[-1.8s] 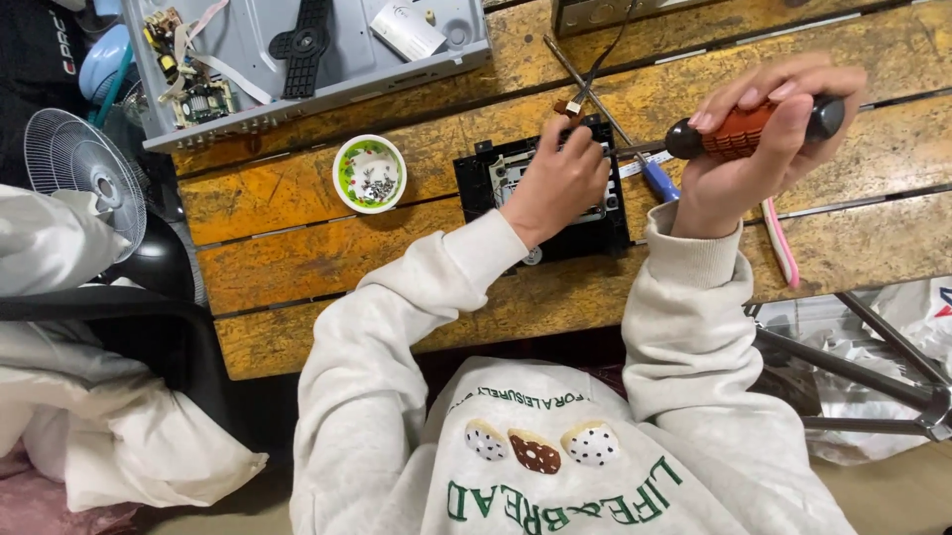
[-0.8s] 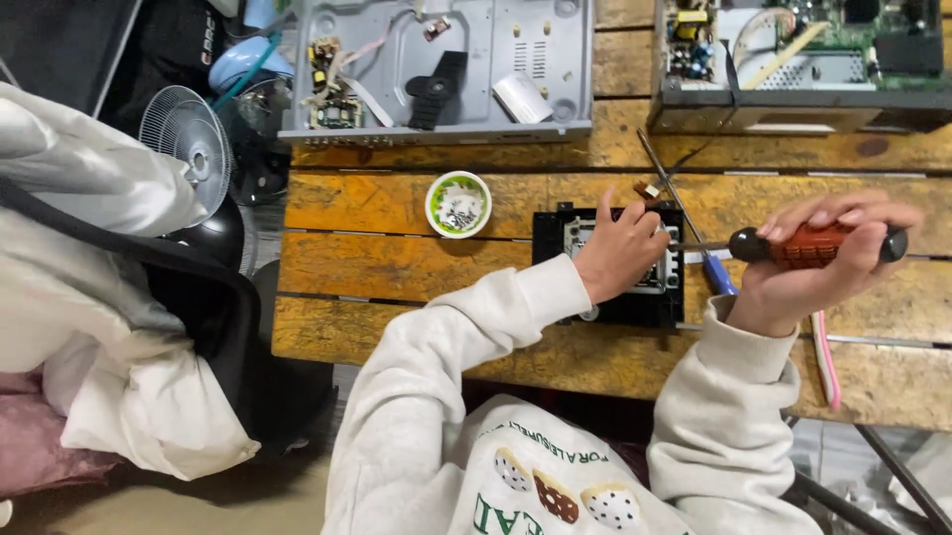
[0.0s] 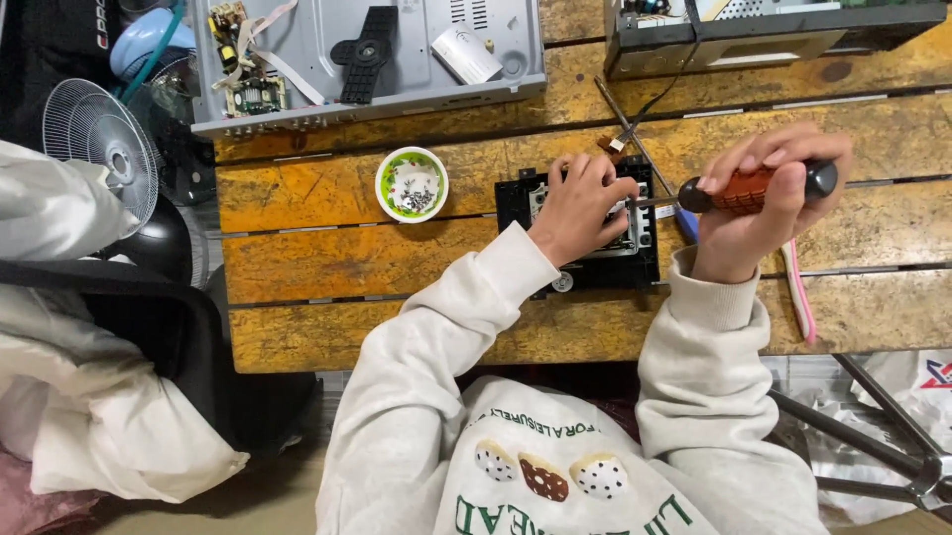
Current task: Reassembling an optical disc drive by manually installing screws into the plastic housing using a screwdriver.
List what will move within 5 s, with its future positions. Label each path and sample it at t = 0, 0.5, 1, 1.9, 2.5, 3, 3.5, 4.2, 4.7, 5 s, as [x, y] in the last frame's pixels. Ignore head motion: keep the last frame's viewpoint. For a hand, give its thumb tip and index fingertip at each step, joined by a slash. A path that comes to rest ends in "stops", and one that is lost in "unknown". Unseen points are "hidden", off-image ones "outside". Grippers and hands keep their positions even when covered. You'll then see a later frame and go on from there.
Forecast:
screwdriver with orange and black handle: [736, 190] [723, 195] [710, 203] [759, 205] [757, 195] [730, 194] [685, 190] [741, 187] [735, 181] [722, 179]
right hand: [793, 162]/[776, 161] [767, 172]/[757, 168] [760, 193]/[747, 184] [820, 197]/[803, 190] [816, 177]/[795, 172] [770, 173]/[751, 170] [701, 201]/[722, 162] [820, 179]/[789, 155] [812, 170]/[779, 150] [781, 172]/[759, 147]

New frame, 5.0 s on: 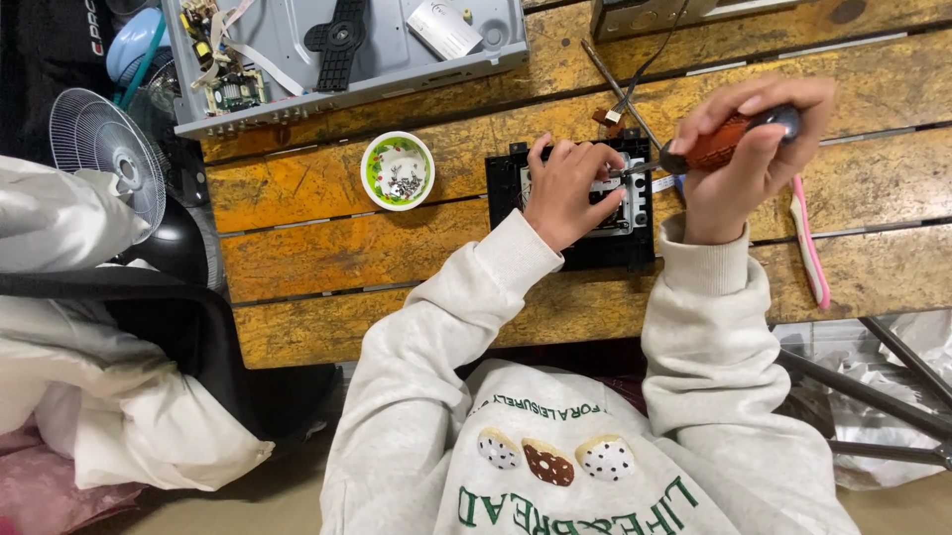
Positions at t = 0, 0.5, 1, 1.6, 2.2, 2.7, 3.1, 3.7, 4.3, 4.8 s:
screwdriver with orange and black handle: [714, 146] [742, 139] [785, 154] [802, 153] [750, 158] [732, 212] [722, 214] [682, 247] [713, 244] [695, 209]
left hand: [622, 192]/[614, 173] [622, 189]/[619, 176] [616, 170]/[617, 173] [580, 160]/[586, 158] [591, 165]/[596, 167] [577, 183]/[583, 169] [577, 186]/[585, 171] [576, 188]/[588, 176] [582, 177]/[596, 175] [597, 184]/[596, 164]
right hand: [776, 134]/[754, 107] [837, 115]/[794, 102] [889, 138]/[835, 113] [924, 136]/[855, 119] [838, 124]/[777, 124] [822, 225]/[765, 204] [809, 219]/[758, 204] [724, 274]/[688, 239] [790, 270]/[741, 238] [753, 214]/[720, 195]

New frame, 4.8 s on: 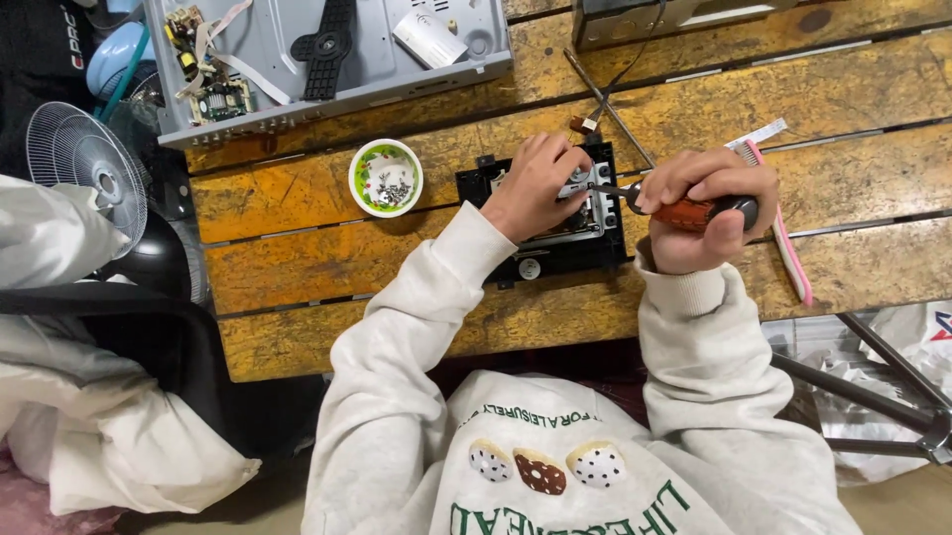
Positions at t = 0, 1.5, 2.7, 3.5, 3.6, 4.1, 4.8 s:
screwdriver with orange and black handle: [680, 210] [626, 153] [640, 154] [661, 144] [654, 144] [647, 133] [642, 140]
left hand: [584, 190]/[583, 171] [582, 195]/[587, 181] [579, 192]/[568, 190] [583, 191]/[591, 180] stops
right hand: [735, 213]/[703, 196] [626, 168]/[666, 124] [588, 152]/[664, 118] [629, 156]/[685, 108] [632, 160]/[662, 109] [680, 123]/[676, 81] [684, 133]/[684, 67]

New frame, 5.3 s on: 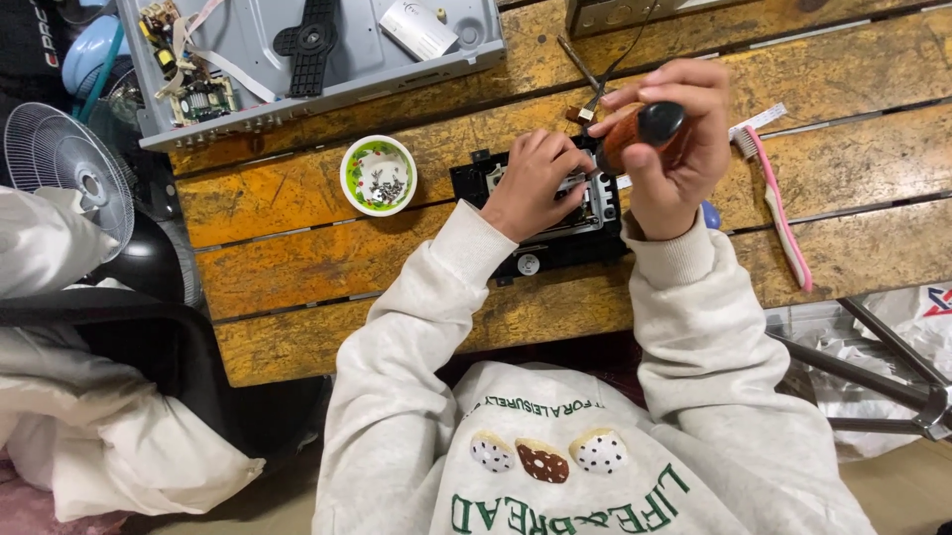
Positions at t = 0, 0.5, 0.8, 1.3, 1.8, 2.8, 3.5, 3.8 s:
screwdriver with orange and black handle: [634, 138] [627, 149] [637, 135] [615, 132] [640, 145] [638, 131] [647, 128] [716, 83]
right hand: [639, 150]/[641, 95] [623, 169]/[648, 117] [677, 133]/[640, 97] [603, 155]/[631, 70] [606, 164]/[658, 112] [684, 128]/[651, 68] [707, 125]/[666, 75] [795, 45]/[747, 27]

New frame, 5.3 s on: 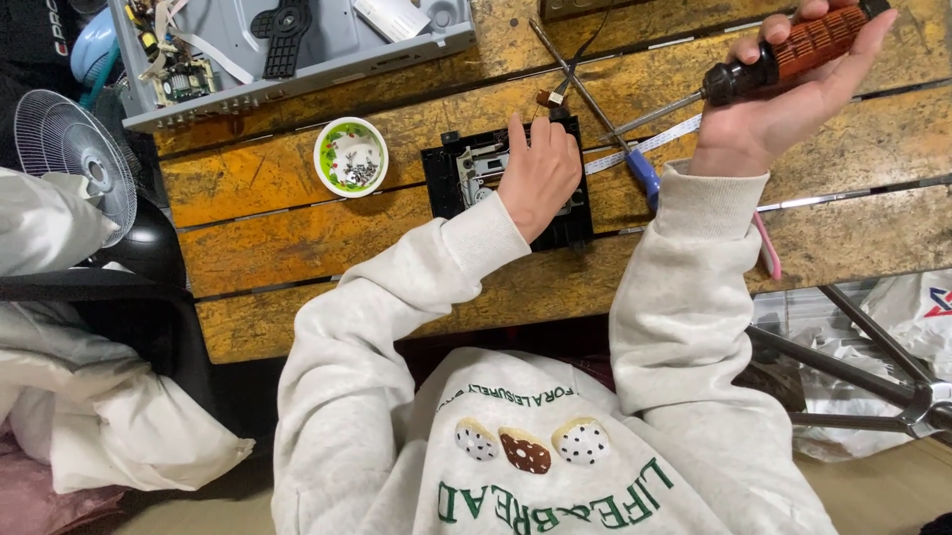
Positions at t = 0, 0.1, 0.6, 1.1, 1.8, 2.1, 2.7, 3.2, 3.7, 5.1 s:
screwdriver with orange and black handle: [766, 59] [767, 60] [764, 65] [761, 68] [763, 71] [696, 76] [659, 82] [662, 85] [660, 79] [650, 75]
left hand: [556, 146]/[553, 163] [552, 143]/[553, 163] [555, 144]/[557, 172] [558, 145]/[562, 172] [544, 159]/[535, 157] [532, 152]/[536, 154] [543, 163]/[539, 147] [544, 165]/[540, 153] [542, 175]/[538, 141] [337, 182]/[331, 177]
right hand: [881, 36]/[837, 9] [881, 38]/[836, 5] [876, 42]/[828, 13] [877, 42]/[830, 10] [872, 40]/[823, 15] [774, 24]/[731, 18] [714, 36]/[690, 25] [716, 41]/[691, 31] [708, 33]/[683, 26] [693, 34]/[678, 16]

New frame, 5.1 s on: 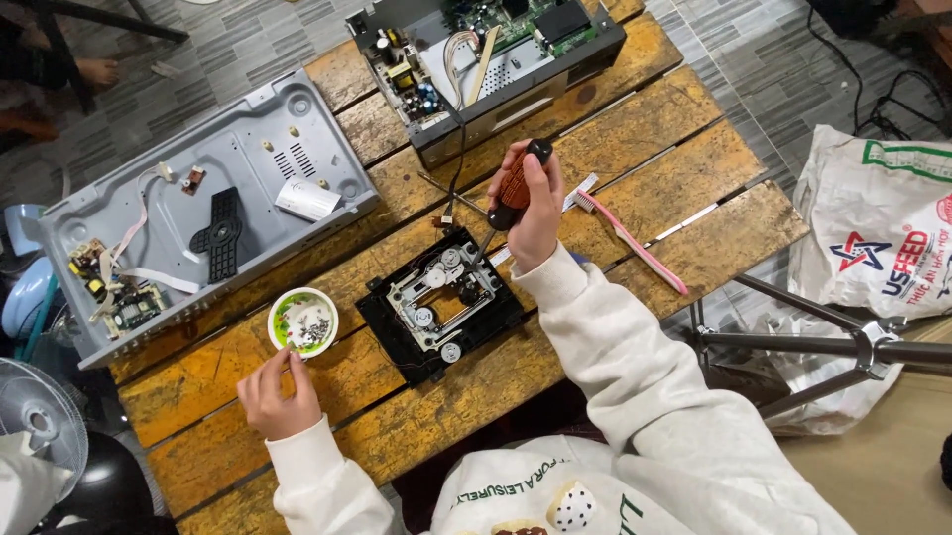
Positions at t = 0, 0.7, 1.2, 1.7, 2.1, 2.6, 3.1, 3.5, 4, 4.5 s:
screwdriver with orange and black handle: [512, 193] [520, 197] [518, 198] [506, 238] [502, 253] [509, 281] [559, 314] [550, 315] stops
left hand: [293, 352]/[286, 350] [308, 344]/[302, 335] [278, 358]/[277, 357] [266, 358]/[277, 350] [289, 369]/[306, 363] [524, 363]/[516, 334] [447, 277]/[448, 252] [434, 284]/[446, 252] [434, 277]/[443, 265] [459, 283]/[477, 277]
right hand: [527, 161]/[513, 151] [545, 156]/[527, 147] [541, 161]/[526, 150] [490, 239]/[507, 238] [478, 287]/[489, 277] [467, 266]/[481, 275] [569, 294]/[576, 303] [561, 306]/[565, 309] [554, 313]/[561, 310] [550, 306]/[559, 306]

